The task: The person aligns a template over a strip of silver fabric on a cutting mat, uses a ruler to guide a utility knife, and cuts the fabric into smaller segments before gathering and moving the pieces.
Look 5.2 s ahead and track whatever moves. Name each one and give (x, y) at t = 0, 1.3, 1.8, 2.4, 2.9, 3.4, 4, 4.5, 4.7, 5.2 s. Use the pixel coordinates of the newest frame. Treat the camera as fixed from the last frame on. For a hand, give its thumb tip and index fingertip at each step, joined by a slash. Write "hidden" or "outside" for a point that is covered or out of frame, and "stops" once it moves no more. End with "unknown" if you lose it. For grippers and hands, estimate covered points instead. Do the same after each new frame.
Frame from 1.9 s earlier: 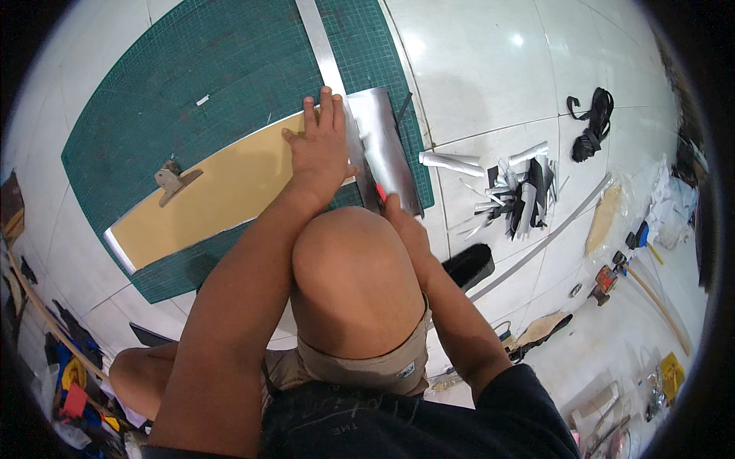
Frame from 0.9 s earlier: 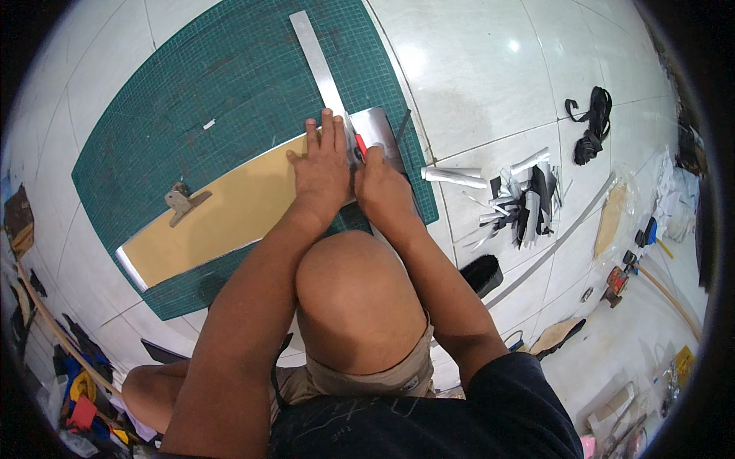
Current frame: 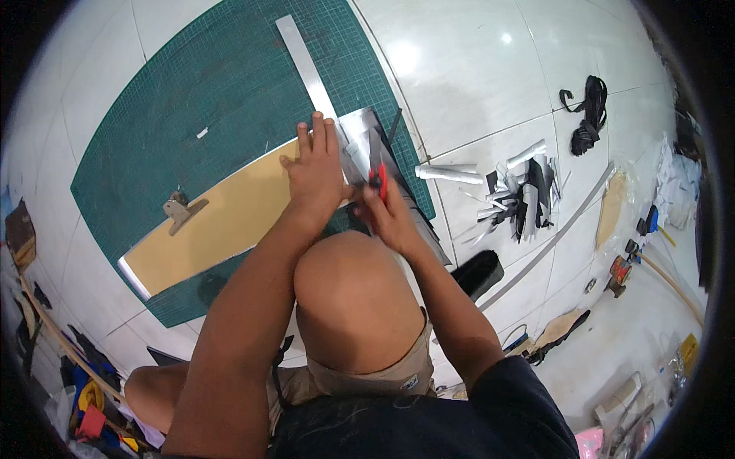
red utility knife: (380, 177) (351, 148) (393, 234) (437, 134) (354, 151) (353, 144) (404, 201) (444, 170) (537, 178) (449, 252)
curled silver fabric offcut: (367, 147) (367, 147) (367, 147) (367, 147) (367, 147) (367, 147) (367, 147) (426, 154) (525, 154) (559, 157)
curled black fabric offcut: hidden hidden hidden (464, 126) (504, 99) stops
left hand: (352, 187)/(330, 118) (335, 174)/(322, 120) (350, 189)/(324, 121) (349, 191)/(323, 123) (339, 177)/(324, 121) (336, 177)/(321, 119) (349, 193)/(322, 123) (342, 191)/(319, 121) (349, 188)/(327, 116) (222, 192)/(223, 149)
right hand: (367, 193)/(370, 185) (356, 176)/(368, 167) (399, 250)/(405, 246) (414, 142)/(425, 135) (353, 177)/(363, 172) (353, 171)/(362, 163) (392, 218)/(403, 214) (422, 174)/(434, 157) (526, 169)/(536, 170) (422, 236)/(433, 224)

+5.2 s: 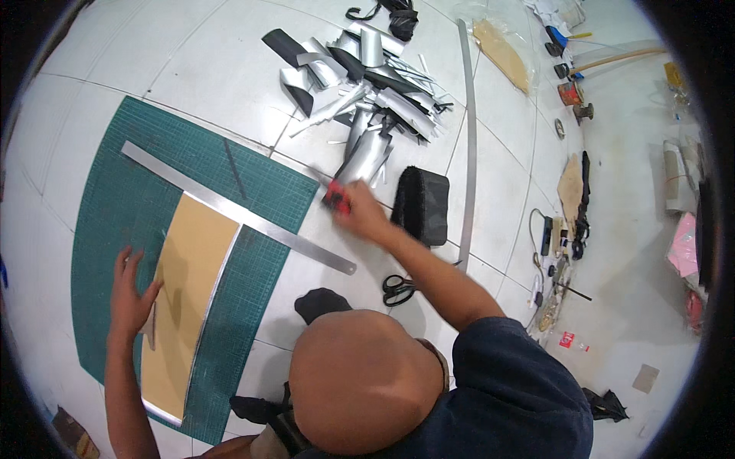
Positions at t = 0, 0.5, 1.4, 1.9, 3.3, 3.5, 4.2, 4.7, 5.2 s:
red utility knife: (336, 194) (357, 121) hidden hidden hidden (299, 286) stops
steel ruler: (235, 212) (235, 212) (232, 125) (224, 145) (199, 182) stops
tan cardboard template: (184, 304) (194, 294) (179, 311) (176, 325) (177, 326) (160, 353) (177, 335) (180, 326) (158, 347)
large metal bulldog clip: (153, 319) (153, 319) (153, 319) (153, 319) (153, 319) (153, 319) (157, 316) (246, 334) (250, 340)
silver and black fabric strip: (186, 305) (196, 295) (185, 300) (185, 307) (193, 302) (181, 321) (201, 310) (204, 301) (187, 311)
left hand: (154, 286)/(137, 253) (154, 401)/(142, 396) (161, 389)/(161, 393) (164, 384)/(165, 388) (166, 396)/(165, 395) (167, 395)/(167, 394) (171, 407)/(170, 404) (171, 403)/(171, 400) (168, 403)/(166, 399)
right hand: (338, 212)/(338, 196) (367, 121)/(374, 117) (337, 158)/(343, 148) (335, 165)/(340, 159) (346, 194)/(355, 180) (208, 231)/(197, 210) (146, 325)/(144, 308) (230, 349)/(222, 329) (215, 222)/(229, 184)

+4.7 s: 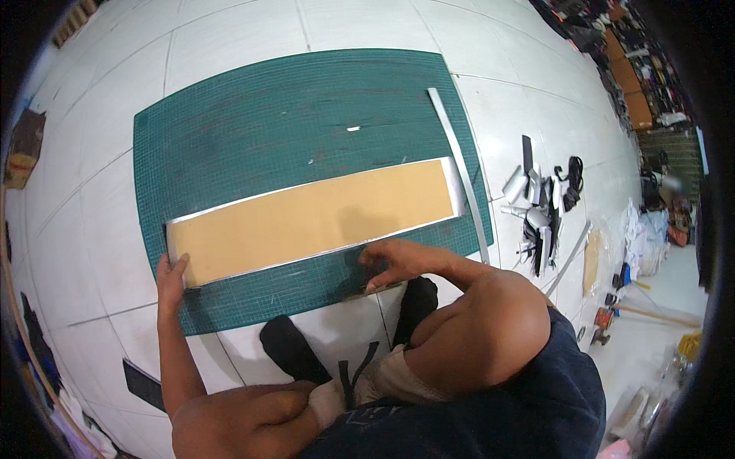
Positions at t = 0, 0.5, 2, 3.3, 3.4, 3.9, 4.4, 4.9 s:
tan cardboard template: (316, 219) (358, 218) (534, 205) (527, 207) (527, 207) (527, 207) (527, 207) hidden
silver and black fabric strip: (316, 221) (318, 215) (323, 209) (360, 223) (353, 227) (309, 242) (309, 227) (225, 240)
left hand: (185, 256)/(182, 252) (182, 252)/(179, 246) (211, 182)/(206, 163) (301, 251)/(301, 236) (291, 257)/(294, 239) (262, 263)/(261, 239) (267, 264)/(257, 242) (234, 299)/(231, 292)
right hand: (371, 280)/(366, 260) (421, 194)/(445, 185) (535, 221)/(545, 214) (392, 207)/(399, 160) (392, 212)/(385, 176) (384, 225)/(377, 211) (388, 187)/(373, 169) (311, 191)/(269, 171)

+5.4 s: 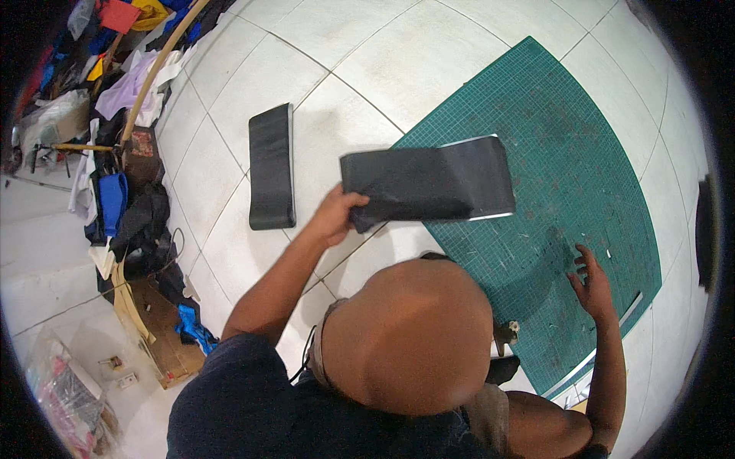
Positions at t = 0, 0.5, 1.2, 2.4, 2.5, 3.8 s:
silver and black fabric strip: (427, 184) (243, 130) (263, 175) (267, 168) (264, 167) (542, 188)
left hand: (367, 201)/(368, 186) (225, 191)/(230, 180) (266, 224)/(271, 219) (264, 213)/(265, 212) (258, 212)/(258, 210) (495, 154)/(488, 141)
right hand: (573, 279)/(581, 248) (566, 271)/(570, 244) (575, 275)/(579, 252) (581, 283)/(585, 265) (581, 281)/(585, 263) (568, 346)/(577, 336)

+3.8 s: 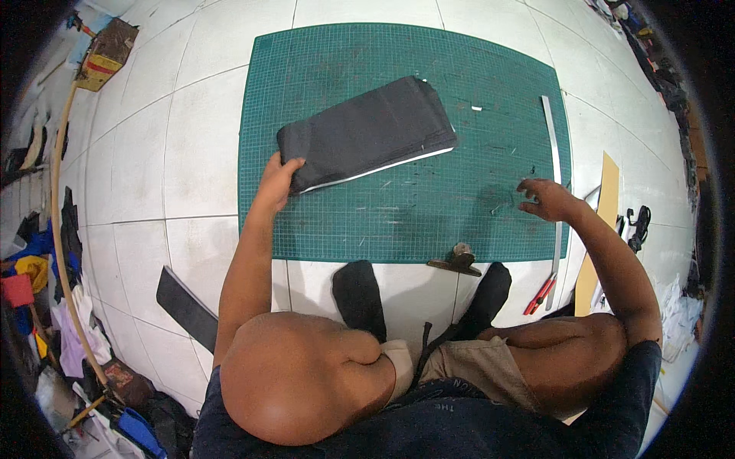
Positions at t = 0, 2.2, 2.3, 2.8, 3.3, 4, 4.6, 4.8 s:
silver and black fabric strip: (367, 133) (365, 137) (366, 138) (385, 156) (349, 190) (346, 191) (159, 298) (182, 326)
left hand: (305, 157)/(297, 150) (301, 162)/(293, 162) (301, 162)/(292, 160) (319, 202)/(319, 182) (303, 219)/(298, 205) (310, 224)/(304, 212) (179, 343)/(179, 335) (211, 353)/(210, 349)
right hand: (524, 207)/(523, 190) (498, 185)/(496, 166) (495, 183)/(493, 164) (422, 136)/(402, 102) (423, 170)/(412, 156) (412, 152)/(387, 129) (441, 153)/(427, 132) (446, 156)/(435, 141)

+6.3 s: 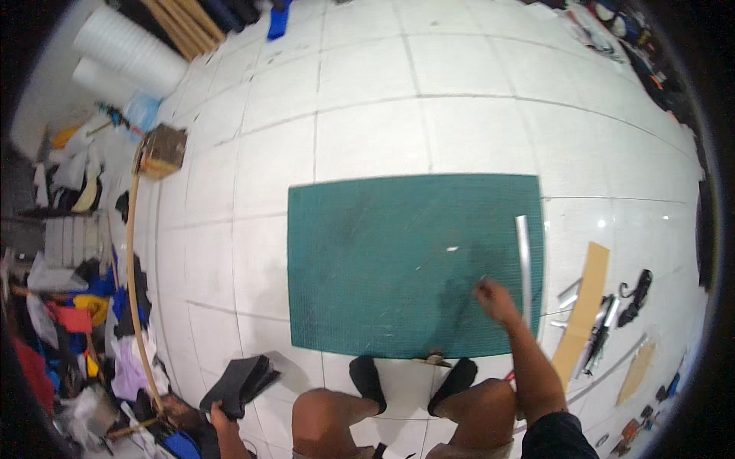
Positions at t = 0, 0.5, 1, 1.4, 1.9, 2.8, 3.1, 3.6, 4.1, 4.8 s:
silver and black fabric strip: (237, 386) (189, 369) (222, 212) (288, 22) outside outside outside outside stops
folded black fabric strip: (257, 382) (189, 402) (204, 116) outside outside outside outside outside stops
left hand: (216, 400)/(219, 394) (169, 382)/(181, 375) (207, 230)/(208, 225) (258, 30)/(256, 38) outside outside outside outside outside outside
right hand: (474, 296)/(478, 288) (528, 416)/(529, 420) (589, 282)/(581, 290) (514, 28)/(523, 49) outside outside outside outside outside outside

